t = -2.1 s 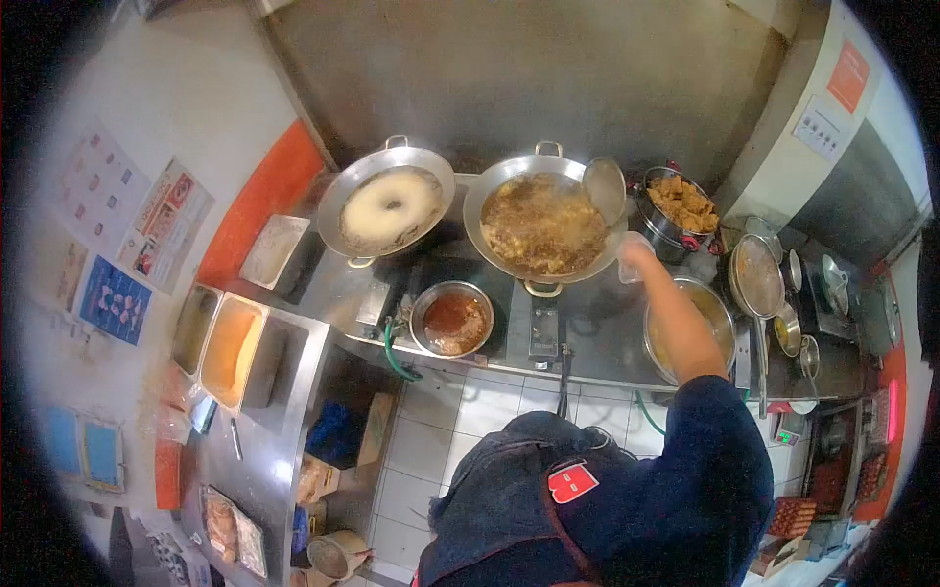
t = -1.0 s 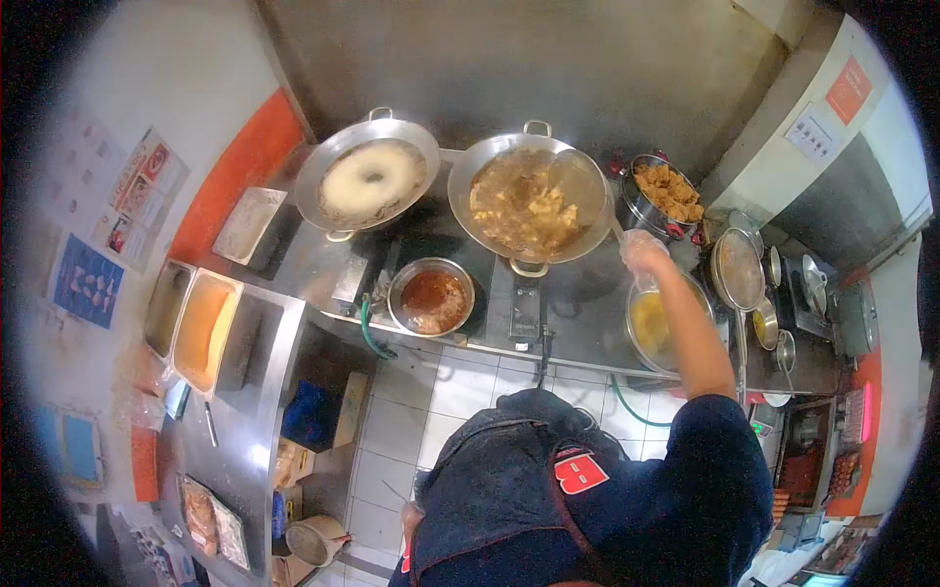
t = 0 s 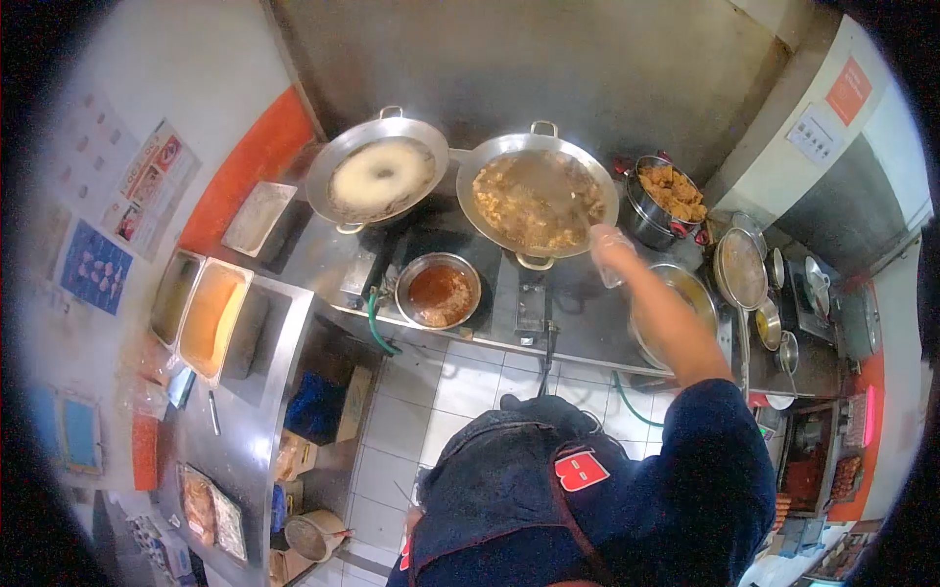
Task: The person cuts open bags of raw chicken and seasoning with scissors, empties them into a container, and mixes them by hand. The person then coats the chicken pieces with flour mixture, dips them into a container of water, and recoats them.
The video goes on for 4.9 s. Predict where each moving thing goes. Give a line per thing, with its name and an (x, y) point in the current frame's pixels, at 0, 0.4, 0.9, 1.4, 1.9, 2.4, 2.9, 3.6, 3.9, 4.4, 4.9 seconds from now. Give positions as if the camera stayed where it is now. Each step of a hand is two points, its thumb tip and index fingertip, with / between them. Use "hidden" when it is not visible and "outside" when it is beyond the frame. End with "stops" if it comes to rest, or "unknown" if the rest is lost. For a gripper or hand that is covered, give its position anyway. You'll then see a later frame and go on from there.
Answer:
long-handled wire mesh skimmer: (554, 178) (556, 185) (535, 179) (545, 176) (535, 160) (546, 158) (578, 178) (562, 198) (546, 197) (536, 193) (528, 195)
right hand: (597, 243)/(596, 238) (597, 240)/(600, 239) (577, 238)/(579, 234) (601, 228)/(598, 223) (576, 200)/(575, 195) (590, 204)/(590, 199) (625, 232)/(626, 230) (618, 252)/(617, 248) (610, 245)/(609, 240) (596, 247)/(596, 244) (585, 252)/(588, 251)

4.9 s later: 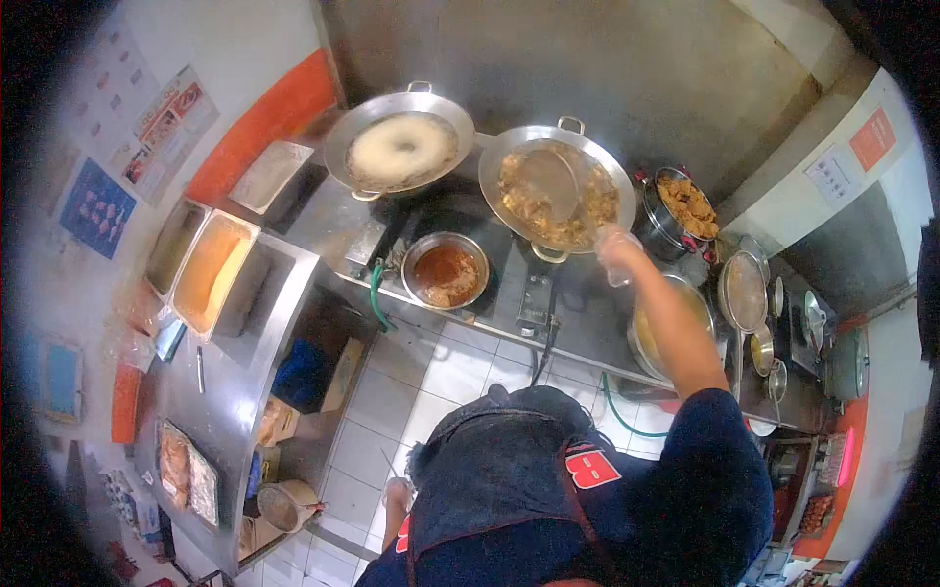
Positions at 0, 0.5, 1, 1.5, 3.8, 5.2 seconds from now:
long-handled wire mesh skimmer: (552, 186) (559, 167) (599, 196) (561, 188) (441, 256) (378, 253)
black-handled scissors: (394, 474) (389, 475) (391, 474) (392, 472) (353, 500) (216, 393)
left hand: (409, 478)/(408, 480) (409, 478)/(407, 478) (412, 481)/(407, 482) (414, 483)/(408, 483) (362, 504)/(363, 500) (207, 457)/(196, 462)
right hand: (600, 251)/(603, 250) (601, 241)/(605, 244) (619, 231)/(620, 233) (601, 228)/(601, 231) (461, 317)/(461, 315) (226, 405)/(217, 393)

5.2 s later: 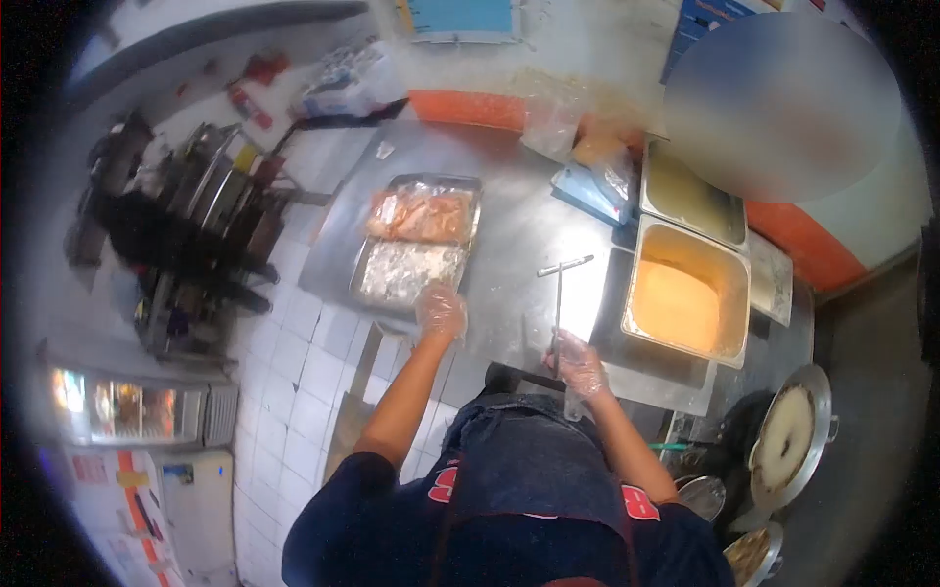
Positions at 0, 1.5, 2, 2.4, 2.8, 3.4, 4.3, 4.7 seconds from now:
black-handled scissors: (557, 332) (660, 335) (651, 339) (658, 292) (635, 245) (623, 242) (609, 242) (605, 246)
foil-lined metal tray: (417, 247) (543, 273) (555, 283) stops
clear plastic chicken bag: (420, 216) (551, 232) (562, 230) (582, 213) (589, 234) (583, 242) (577, 236) (574, 233)
raw chicken pieces: (420, 216) (551, 232) (559, 236) (578, 225) (584, 246) (579, 251) (573, 246) (570, 242)
left hand: (460, 297)/(445, 275) (609, 265)/(612, 260) (593, 204)/(607, 206) (581, 170)/(584, 167) (599, 194)/(598, 188) (599, 195)/(593, 191) (573, 197)/(569, 199) (565, 190)/(563, 191)
right hand: (547, 356)/(555, 329) (647, 365)/(660, 333) (645, 380)/(654, 347) (650, 316)/(665, 289) (652, 268)/(654, 246) (643, 260)/(637, 251) (638, 260)/(634, 258) (632, 265)/(630, 262)

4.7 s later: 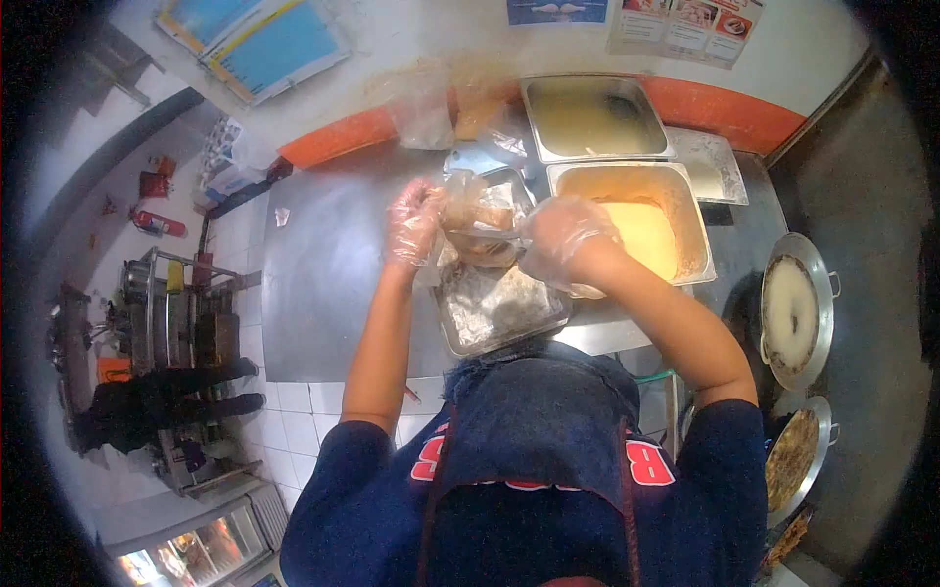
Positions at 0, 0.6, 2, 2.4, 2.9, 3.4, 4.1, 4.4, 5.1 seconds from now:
black-handled scissors: (507, 233) (497, 231) (536, 329) hidden hidden hidden (623, 329) stops
clear plastic chicken bag: (479, 223) (474, 220) (485, 225) (476, 236) (486, 225) (487, 236) (472, 228) (456, 204) (498, 229)
raw chicken pieces: (479, 235) (472, 233) (499, 232) (491, 238) (496, 226) (492, 243) (466, 235) (450, 212) (488, 236)
left hand: (444, 191)/(442, 193) (439, 189)/(437, 193) (450, 190)/(446, 186) (455, 169)/(452, 171) (478, 196)/(469, 190) (472, 198)/(479, 192) (472, 161)/(456, 157) (442, 136)/(439, 121) (490, 149)/(469, 143)
right hand: (542, 241)/(542, 236) (531, 237)/(536, 233) (552, 347)/(547, 337) (641, 353)/(630, 345) (603, 327)/(596, 321) (549, 315)/(544, 304) (523, 277)/(517, 280) (522, 271)/(516, 272) (524, 201)/(477, 212)

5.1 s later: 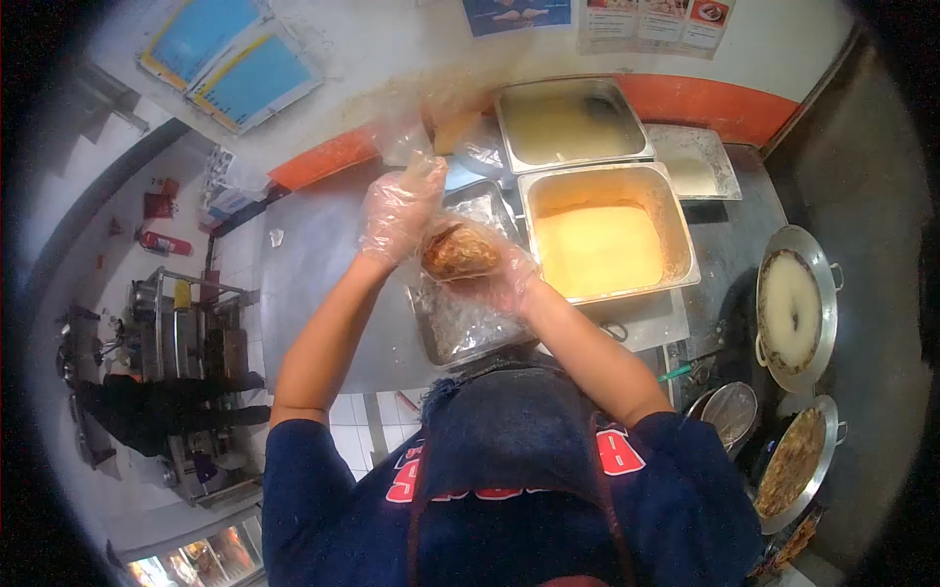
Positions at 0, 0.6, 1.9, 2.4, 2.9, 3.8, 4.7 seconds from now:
foil-lined metal tray: (468, 282) (468, 282) (468, 282) (468, 282) (468, 282) (468, 282) (522, 259)
clear plastic chicken bag: (458, 247) (592, 185) (598, 195) (602, 179) (632, 142) (366, 193) (280, 331)
raw chicken pieces: (460, 251) (596, 184) (609, 218) (608, 245) (608, 245) (608, 245) hidden
left hand: (440, 170)/(423, 165) (585, 232)/(577, 226) (617, 155)/(600, 130) (611, 146)/(609, 128) (593, 179)/(596, 166) (312, 206)/(317, 186) (238, 324)/(235, 321)
right hand: (486, 216)/(442, 230) (643, 157)/(605, 148) (641, 144)/(640, 134) (650, 136)/(648, 130) (700, 115)/(689, 107) (599, 263)/(584, 253) (563, 315)/(561, 315)

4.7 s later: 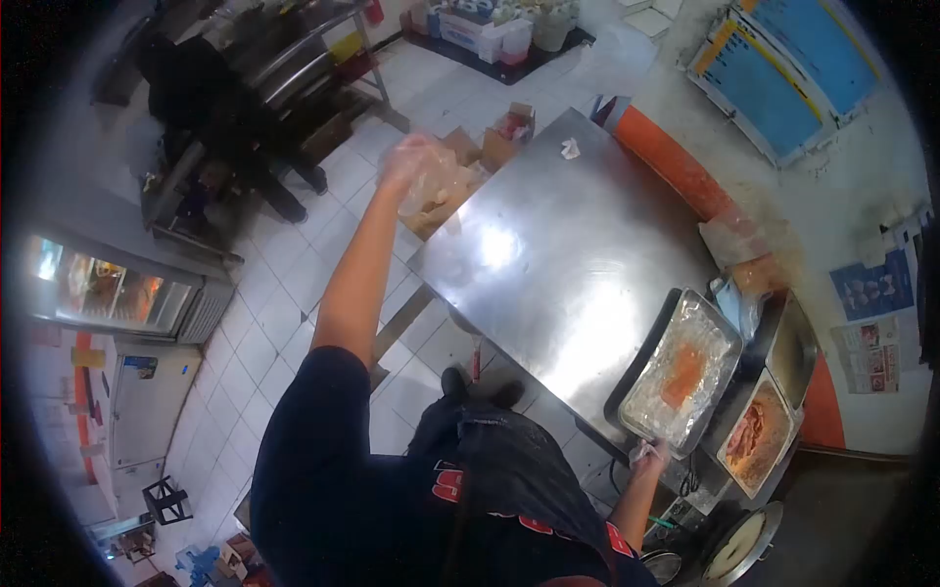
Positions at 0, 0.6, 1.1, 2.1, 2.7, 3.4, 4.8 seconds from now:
foil-lined metal tray: (679, 373) (580, 292) (428, 162) (462, 182) (451, 184) (444, 177) (710, 391)
clear plastic chicken bag: (436, 188) (474, 207) (479, 207) (487, 207) (487, 207) hidden hidden
left hand: (431, 145)/(428, 138) (447, 195)/(442, 188) (333, 248)/(335, 258) (297, 293)/(296, 298) (294, 299)/(299, 305) (329, 178)/(340, 165) (765, 273)/(770, 256)
right hand: (656, 429)/(651, 427) (575, 387)/(581, 386) (423, 215)/(428, 215) (450, 216)/(438, 206) (447, 203)/(446, 204) (480, 239)/(493, 245) (750, 501)/(747, 485)

